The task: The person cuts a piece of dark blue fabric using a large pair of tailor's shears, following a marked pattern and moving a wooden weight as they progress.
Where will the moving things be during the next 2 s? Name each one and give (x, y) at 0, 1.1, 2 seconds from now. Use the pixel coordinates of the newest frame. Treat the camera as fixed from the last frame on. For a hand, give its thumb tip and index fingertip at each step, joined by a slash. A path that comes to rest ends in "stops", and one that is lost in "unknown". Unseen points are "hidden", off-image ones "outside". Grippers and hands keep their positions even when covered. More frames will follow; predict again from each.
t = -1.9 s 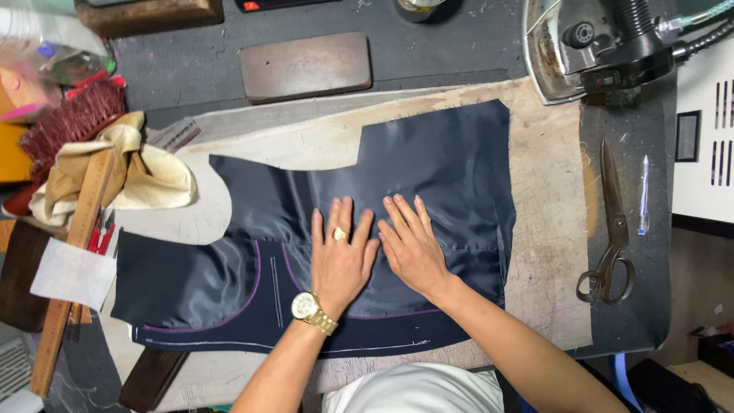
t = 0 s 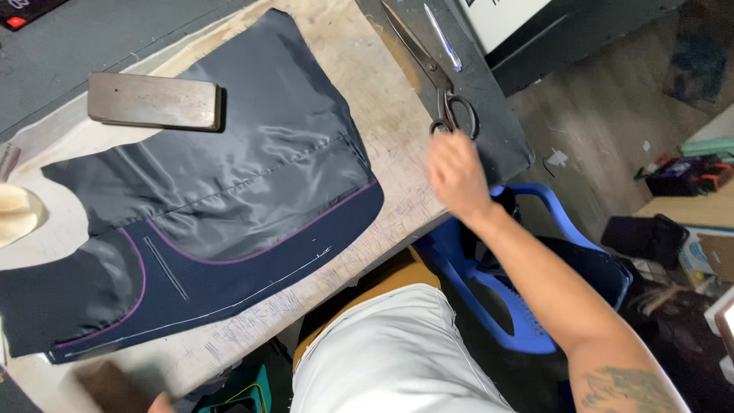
dark brown wooden weight block: (115, 389) (363, 210) (363, 210)
dark blue lined fabric panel: (206, 206) (206, 206) (238, 206)
left hand: (185, 374)/(149, 378) (263, 186)/(261, 177) (270, 24)/(261, 13)
right hand: (426, 158)/(420, 149) (408, 56)/(412, 54) (280, 19)/outside

